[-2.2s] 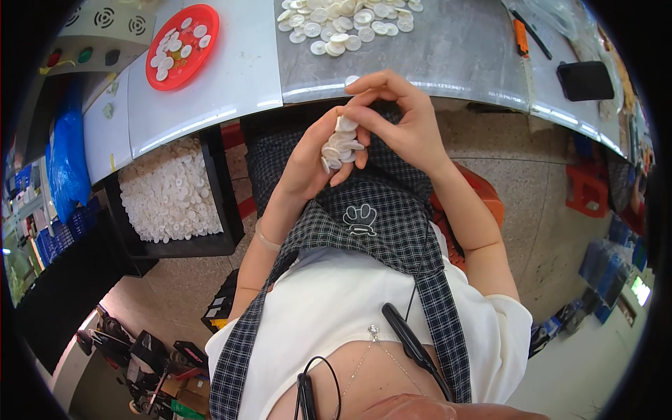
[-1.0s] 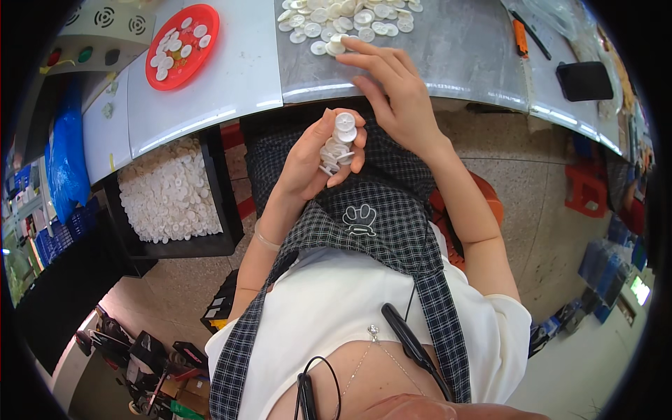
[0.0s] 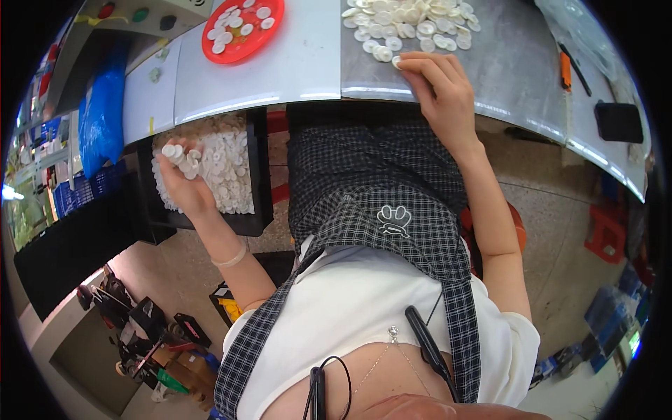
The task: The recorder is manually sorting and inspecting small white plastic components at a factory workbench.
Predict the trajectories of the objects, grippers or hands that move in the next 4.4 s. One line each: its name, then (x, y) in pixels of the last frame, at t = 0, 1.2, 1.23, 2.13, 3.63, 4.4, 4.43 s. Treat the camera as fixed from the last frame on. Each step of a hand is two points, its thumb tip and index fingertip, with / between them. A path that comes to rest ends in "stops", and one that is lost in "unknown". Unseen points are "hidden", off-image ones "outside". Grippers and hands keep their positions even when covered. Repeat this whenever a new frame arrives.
handful of white plastic discs: hidden hidden hidden (368, 129) (381, 133) (374, 133) (377, 140)
white plastic disc: (397, 62) (357, 120) (358, 120) hidden hidden hidden hidden
white plastic disc: hidden hidden hidden (415, 72) (397, 106) hidden hidden
white plastic disc: hidden hidden hidden (403, 62) (403, 62) (405, 94) (407, 106)
left hand: (159, 158)/(173, 140) (366, 133)/(362, 104) (365, 131)/(365, 104) (356, 123)/(377, 117) (371, 112)/(400, 114) (372, 120)/(391, 115) (372, 119)/(393, 116)
right hand: (409, 73)/(404, 65) (402, 95)/(404, 86) (400, 101)/(401, 88) (408, 84)/(410, 57) (403, 118)/(409, 84) (411, 112)/(407, 99) (411, 113)/(409, 98)

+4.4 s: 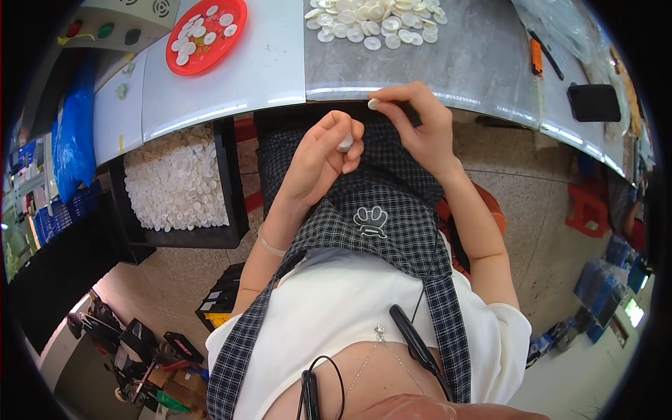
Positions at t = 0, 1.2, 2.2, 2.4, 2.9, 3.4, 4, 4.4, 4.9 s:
handful of white plastic discs: (345, 142) (349, 137) (362, 139) (357, 134) (365, 141) (353, 138) (354, 131) (360, 143) (351, 138)
white plastic disc: (374, 104) (355, 125) hidden hidden hidden hidden hidden hidden hidden
white plastic disc: hidden (393, 75) (391, 77) (389, 90) (382, 126) (356, 124) (364, 123) hidden hidden
white plastic disc: hidden (381, 71) (381, 71) (381, 71) (381, 71) (371, 89) (397, 109) (378, 134) (368, 125)
left hand: (339, 121)/(360, 116) (336, 116)/(372, 115) (362, 124)/(387, 125) (373, 136)/(385, 119) (364, 127)/(385, 120) (348, 120)/(377, 121) (374, 139)/(380, 118) (350, 124)/(382, 130) (351, 124)/(370, 129)
right hand: (379, 111)/(376, 96) (426, 86)/(421, 73) (396, 96)/(395, 83) (401, 104)/(404, 95) (394, 114)/(395, 93) (378, 100)/(373, 89) (395, 122)/(397, 98) (378, 148)/(378, 92) (394, 85)/(390, 62)

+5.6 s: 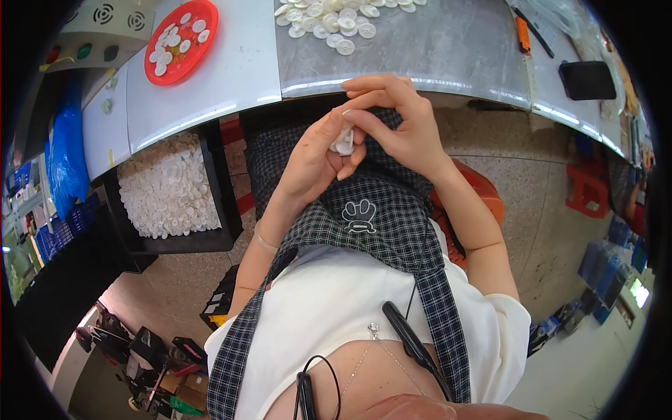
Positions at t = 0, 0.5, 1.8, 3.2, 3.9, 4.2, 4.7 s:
handful of white plastic discs: (343, 140) (330, 132) (321, 131) (328, 135) (322, 133) (326, 143) (326, 140)
white plastic disc: (348, 113) (330, 116) hidden hidden hidden hidden hidden
white plastic disc: (345, 47) (351, 65) hidden hidden hidden hidden hidden
white plastic disc: hidden hidden hidden hidden (349, 68) (342, 79) (331, 116)
left hand: (328, 108)/(363, 112) (304, 104)/(348, 120) (345, 136)/(343, 123) (358, 143)/(349, 120) (331, 130)/(338, 121) (311, 105)/(341, 118) (313, 118)/(352, 112)
right hand: (361, 109)/(352, 87) (359, 80)/(354, 72) (347, 85)/(339, 69) (378, 42)/(381, 18) (364, 80)/(361, 66) (349, 91)/(349, 68) (358, 62)/(353, 35)

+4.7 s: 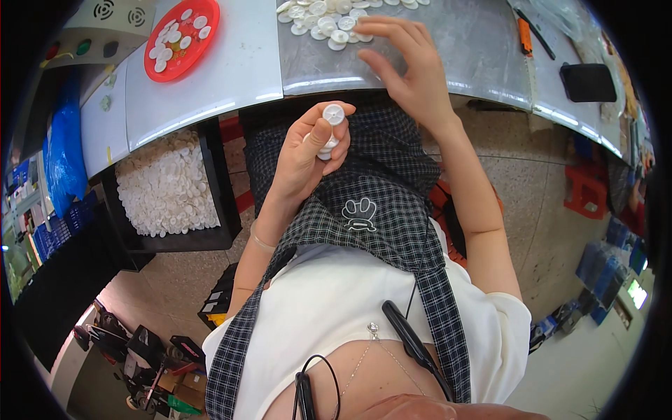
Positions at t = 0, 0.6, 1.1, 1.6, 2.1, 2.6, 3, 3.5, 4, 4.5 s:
handful of white plastic discs: (329, 138) (330, 137) (322, 126) (326, 132) (338, 137) (314, 139) (278, 161) (265, 159) hidden hidden
white plastic disc: hidden (372, 50) (355, 112) (352, 121) hidden hidden hidden hidden hidden hidden
white plastic disc: hidden hidden hidden (380, 69) (365, 118) (335, 136) (300, 159) (284, 153) hidden hidden
left hand: (316, 116)/(355, 110) (315, 116)/(355, 111) (339, 120)/(344, 104) (356, 135)/(345, 115) (354, 132)/(358, 116) (344, 150)/(329, 124) (314, 178)/(289, 150) (293, 166)/(272, 146) (168, 184)/(149, 181) (199, 163)/(178, 158)
right hand: (362, 59)/(357, 33) (378, 60)/(368, 44) (361, 123)/(351, 91) (381, 78)/(375, 65) (368, 130)/(359, 111) (355, 131)/(342, 122) (307, 123)/(294, 108) (287, 94)/(288, 86) (212, 206)/(204, 198) (270, 202)/(260, 192)

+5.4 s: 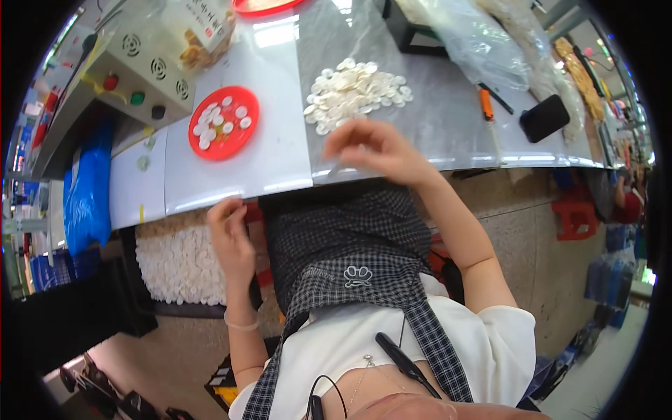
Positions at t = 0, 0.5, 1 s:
pile of white plastic discs: (354, 92) (350, 98) (376, 101)
left hand: (244, 219)/(233, 202) (366, 143)/(318, 86) (413, 179)/(371, 101)
right hand: (345, 163)/(331, 148) (367, 84)/(364, 68) (400, 103)/(368, 101)

